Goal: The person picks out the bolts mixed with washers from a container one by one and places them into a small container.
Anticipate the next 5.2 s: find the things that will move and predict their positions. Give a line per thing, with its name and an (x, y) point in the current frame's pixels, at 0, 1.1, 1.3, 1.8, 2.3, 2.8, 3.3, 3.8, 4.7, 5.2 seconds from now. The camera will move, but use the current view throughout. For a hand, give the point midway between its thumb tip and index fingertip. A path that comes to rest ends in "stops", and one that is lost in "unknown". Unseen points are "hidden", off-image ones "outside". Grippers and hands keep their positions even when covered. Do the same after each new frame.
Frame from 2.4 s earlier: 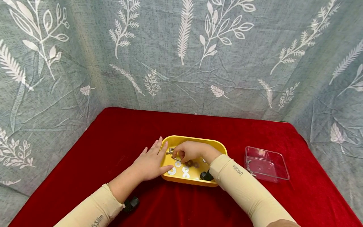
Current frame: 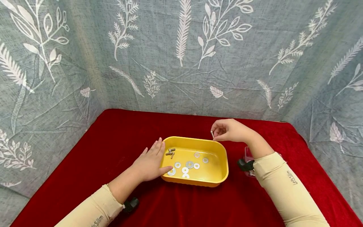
slim silver bolt: (213, 134) (261, 143) (263, 145) (251, 169) stops
right hand: (205, 137) (251, 145) (253, 147) (252, 148) (244, 141) (219, 133) (194, 135) (177, 142) (167, 152) (166, 152)

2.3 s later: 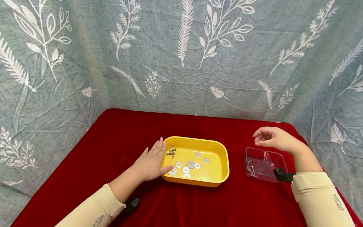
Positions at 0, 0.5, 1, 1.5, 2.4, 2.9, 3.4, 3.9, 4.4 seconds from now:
right hand: (245, 141) (220, 133) (196, 135) (178, 142) (168, 152) (167, 152) (167, 152) (166, 154) (168, 155)

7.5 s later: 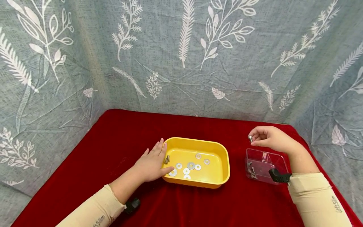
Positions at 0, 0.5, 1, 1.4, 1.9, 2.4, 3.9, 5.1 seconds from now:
thick silver bolt: (251, 139) (262, 148) (252, 166) stops
right hand: (241, 141) (252, 149) (252, 151) (249, 148) (232, 138) (205, 133) (165, 156) (162, 157)

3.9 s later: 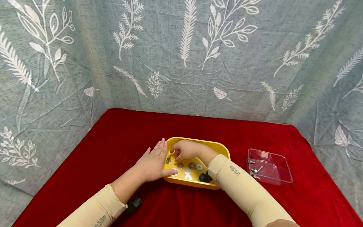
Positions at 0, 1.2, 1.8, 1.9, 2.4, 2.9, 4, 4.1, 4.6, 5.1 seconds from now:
silver bolt: (170, 158) (169, 158) (172, 154) (173, 154) (175, 151) (180, 148) (199, 137) (202, 135) (230, 131) (256, 134)
right hand: (166, 156) (163, 157) (165, 155) (166, 155) (168, 152) (173, 148) (192, 138) (195, 137) (222, 133) (247, 136)

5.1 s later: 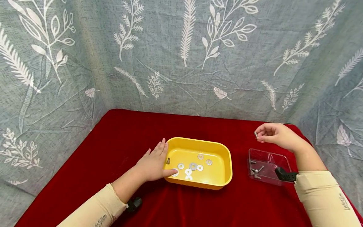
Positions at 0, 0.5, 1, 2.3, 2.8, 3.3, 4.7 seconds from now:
silver bolt: (256, 135) (269, 141) (274, 148) (252, 165) stops
right hand: (246, 137) (259, 142) (264, 149) (238, 137) (214, 130) (186, 134) (167, 156)

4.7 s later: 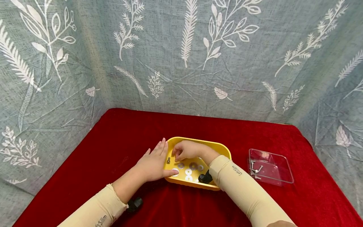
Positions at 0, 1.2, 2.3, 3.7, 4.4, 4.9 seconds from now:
short silver bolt: (168, 161) (170, 159) (169, 160) (181, 153) (201, 142) (223, 134)
right hand: (167, 156) (164, 159) (165, 159) (175, 152) (194, 142) (215, 135)

